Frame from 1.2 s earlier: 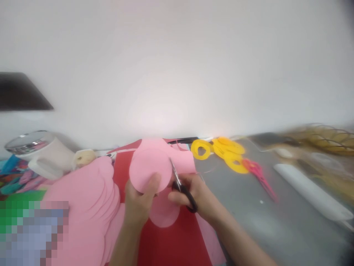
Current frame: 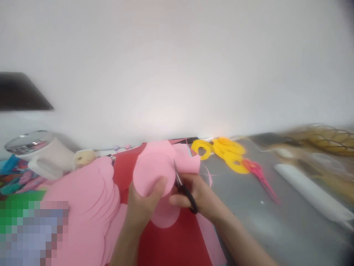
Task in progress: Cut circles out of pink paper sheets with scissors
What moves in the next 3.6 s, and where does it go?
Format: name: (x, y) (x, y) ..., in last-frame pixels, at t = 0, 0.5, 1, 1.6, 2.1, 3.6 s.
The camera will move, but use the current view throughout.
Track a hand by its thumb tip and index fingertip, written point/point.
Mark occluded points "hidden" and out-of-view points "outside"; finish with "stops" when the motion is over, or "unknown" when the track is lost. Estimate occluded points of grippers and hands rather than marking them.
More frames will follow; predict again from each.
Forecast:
right hand: (165, 208)/(175, 193) (164, 209)/(177, 195) (165, 207)/(179, 196) (165, 203)/(171, 196) (165, 204)/(167, 197) (166, 203)/(178, 195)

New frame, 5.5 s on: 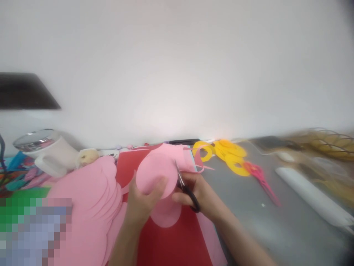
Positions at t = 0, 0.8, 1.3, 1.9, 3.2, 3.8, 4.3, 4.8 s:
left hand: (165, 176)/(155, 174) (162, 174)/(157, 176) (165, 178)/(158, 171) (164, 176)/(158, 177) (164, 176)/(156, 173) (162, 173)/(156, 178) (164, 174)/(159, 179) (161, 177)/(151, 187)
right hand: (168, 204)/(176, 194) (166, 203)/(177, 194) (167, 202)/(180, 194) (167, 201)/(177, 194) (163, 202)/(187, 193) (165, 199)/(188, 194) (166, 197)/(183, 194) (167, 198)/(180, 192)

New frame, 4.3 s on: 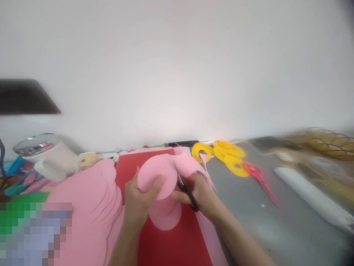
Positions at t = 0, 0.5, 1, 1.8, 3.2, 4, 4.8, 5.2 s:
pink paper offcut: (188, 163) (188, 164) (188, 163) (179, 156) (188, 163) stops
left hand: (163, 176)/(158, 182) (161, 180)/(151, 190) (165, 179)/(158, 185) (160, 171)/(157, 183) (166, 178)/(158, 205) (166, 181)/(153, 209) stops
right hand: (166, 199)/(183, 196) (167, 201)/(180, 194) (166, 201)/(185, 196) (163, 203)/(180, 199) (173, 204)/(178, 198) (173, 205)/(174, 199) (172, 206)/(179, 200) (171, 204)/(183, 199)

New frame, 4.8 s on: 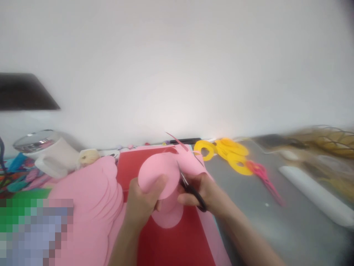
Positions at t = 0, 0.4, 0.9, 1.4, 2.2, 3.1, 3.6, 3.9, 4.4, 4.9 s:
pink paper circle: (159, 174) (159, 175) (159, 175) (158, 175) (156, 171) stops
pink paper offcut: (191, 162) (191, 162) (191, 162) (192, 161) (194, 164) (199, 166) (201, 162) (202, 162) (206, 161) (209, 162)
left hand: (168, 178)/(155, 206) (168, 178)/(155, 207) (168, 178)/(155, 208) (169, 179)/(155, 207) (169, 173)/(164, 174) (168, 174)/(167, 175) (169, 174)/(165, 178) (167, 174)/(165, 184) (166, 172)/(163, 186) (168, 174)/(163, 176)
right hand: (174, 205)/(181, 198) (173, 203)/(185, 197) (173, 200)/(178, 198) (174, 199)/(178, 199) (165, 198)/(182, 196) (168, 198)/(182, 193) (169, 199)/(183, 194) (169, 198)/(180, 193) (165, 197)/(178, 194) (168, 193)/(172, 194)

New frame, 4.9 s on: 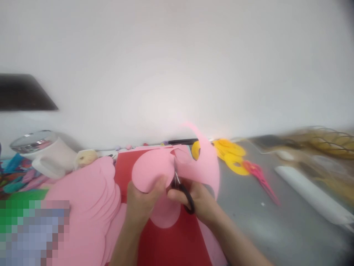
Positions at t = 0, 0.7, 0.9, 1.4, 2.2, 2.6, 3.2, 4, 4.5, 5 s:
pink paper offcut: (205, 163) (207, 160) (205, 160) (202, 161) (202, 162) (201, 162) (189, 161) (187, 158) stops
left hand: (164, 174)/(160, 177) (165, 176)/(159, 184) (165, 176)/(160, 180) (164, 176)/(159, 186) (163, 176)/(159, 185) (163, 176)/(158, 187) (162, 176)/(158, 191) (163, 176)/(155, 194) (162, 176)/(153, 197) (161, 175)/(153, 198)
right hand: (164, 193)/(169, 194) (164, 193)/(167, 183) (164, 192)/(169, 184) (165, 193)/(174, 188) (166, 197)/(170, 183) (166, 198)/(170, 185) (162, 196)/(174, 194) (162, 200)/(171, 189) (163, 204)/(174, 191) (163, 207)/(171, 190)

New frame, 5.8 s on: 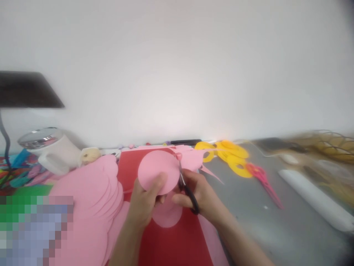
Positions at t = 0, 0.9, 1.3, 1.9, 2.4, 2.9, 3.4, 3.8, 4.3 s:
black-handled scissors: (186, 188) (185, 188) (185, 187) (185, 186) (185, 186) (185, 186) (186, 185) (187, 185) (193, 180)
pink paper circle: (159, 172) (158, 172) (158, 171) (157, 169) (157, 168) (159, 171) (160, 171) (160, 170) (166, 168)
right hand: (167, 204)/(173, 189) (168, 199)/(174, 193) (169, 196)/(170, 194) (169, 197)/(173, 192) (168, 196)/(178, 195) (170, 196)/(180, 192) (170, 195)/(173, 193) (169, 192)/(181, 196) (171, 188)/(183, 185)

